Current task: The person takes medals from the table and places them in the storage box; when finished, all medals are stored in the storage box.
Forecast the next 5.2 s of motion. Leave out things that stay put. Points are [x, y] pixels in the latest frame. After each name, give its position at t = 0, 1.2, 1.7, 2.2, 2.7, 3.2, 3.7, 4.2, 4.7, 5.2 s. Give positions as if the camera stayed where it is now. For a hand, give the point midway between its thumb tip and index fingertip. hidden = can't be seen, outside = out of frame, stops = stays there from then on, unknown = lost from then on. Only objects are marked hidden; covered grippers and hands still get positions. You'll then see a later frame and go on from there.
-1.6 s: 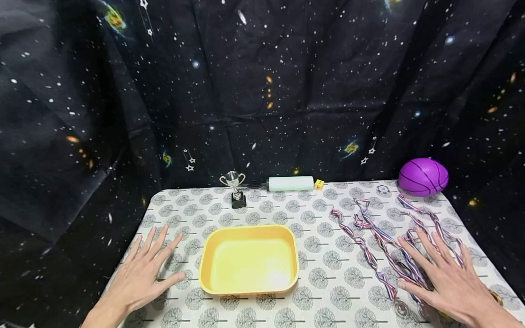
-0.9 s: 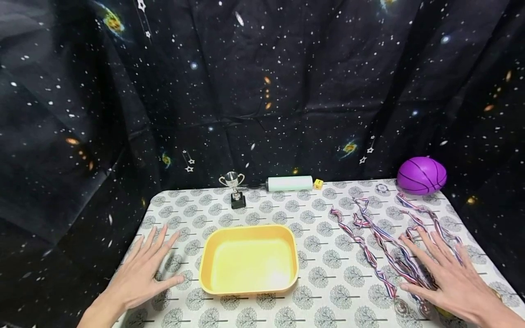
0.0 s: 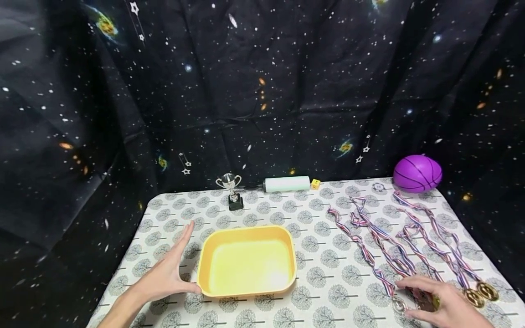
silver medal with striped ribbon: [399, 304] [399, 305] [395, 276] [391, 213] [345, 162] [287, 150] [269, 171] [239, 194] [225, 223] [218, 264]
left hand: [196, 254] [208, 262] stops
right hand: [391, 294] [388, 302] [385, 274] [379, 211] [337, 165] [282, 156] [264, 176] [237, 196] [222, 224] [216, 263]

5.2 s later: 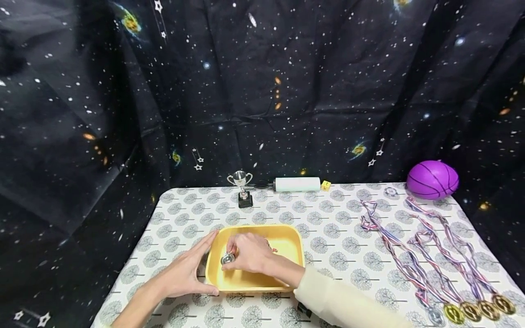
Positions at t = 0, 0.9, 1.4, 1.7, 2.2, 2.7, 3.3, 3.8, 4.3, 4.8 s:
silver medal with striped ribbon: [227, 260] [227, 278] stops
silver medal with striped ribbon: [435, 315] [435, 315] [435, 315] [435, 315] [435, 315] [435, 315] [435, 315] [438, 317] [434, 309] [425, 265]
right hand: [225, 258] [221, 257] [244, 222] [287, 209] [384, 230] [420, 279] [421, 305] [421, 310] [416, 305] [414, 263]

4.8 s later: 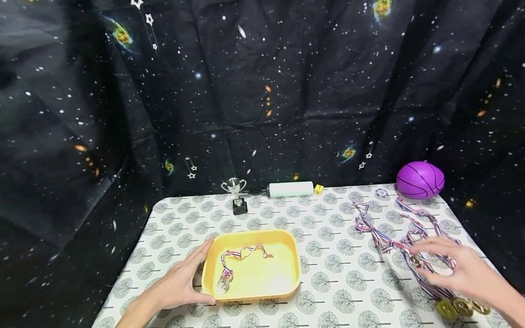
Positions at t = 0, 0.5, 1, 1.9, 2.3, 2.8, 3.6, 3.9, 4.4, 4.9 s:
silver medal with striped ribbon: [415, 261] [401, 193] [359, 171] [292, 197] [271, 212] [242, 243] [231, 276] [230, 281] stops
right hand: [405, 261] [393, 195] [352, 170] [287, 199] [265, 214] [236, 242] [227, 276] [227, 279] [241, 251] [282, 223]

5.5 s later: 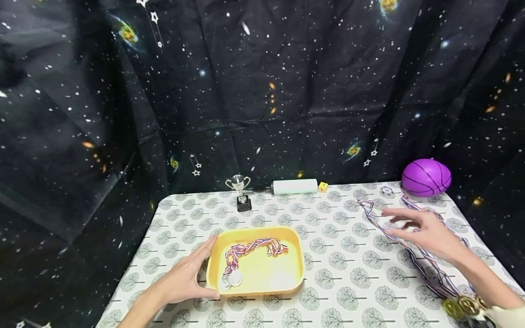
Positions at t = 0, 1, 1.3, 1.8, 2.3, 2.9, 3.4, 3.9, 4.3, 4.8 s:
gold medal with striped ribbon: [452, 308] [452, 308] [451, 308] [452, 308] [444, 289] [426, 215] [404, 162] [368, 140] [327, 140] [297, 161]
right hand: [377, 220] [447, 295] [443, 299] [438, 302] [432, 283] [417, 213] [396, 161] [363, 137] [323, 139] [293, 161]

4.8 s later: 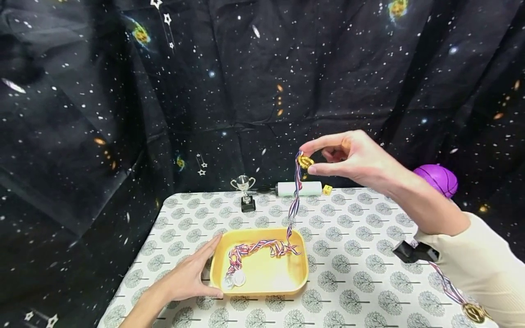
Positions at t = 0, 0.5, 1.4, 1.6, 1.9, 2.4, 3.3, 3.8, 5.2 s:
gold medal with striped ribbon: [305, 162] [282, 188] [246, 232] [246, 242] [246, 263] [248, 277] stops
right hand: [301, 162] [277, 189] [241, 229] [240, 239] [241, 259] [243, 273] [287, 225] [351, 219] [460, 304]

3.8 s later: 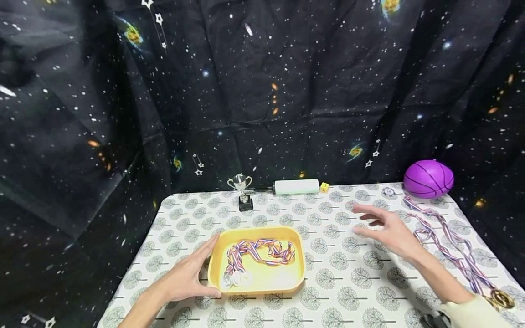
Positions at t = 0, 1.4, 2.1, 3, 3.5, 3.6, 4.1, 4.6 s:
bronze medal with striped ribbon: hidden [471, 305] [469, 298] [453, 198] [409, 169] [399, 167] [347, 174] [313, 191]
right hand: [347, 216] [457, 300] [456, 293] [442, 200] [399, 172] [388, 171] [338, 176] [304, 194]

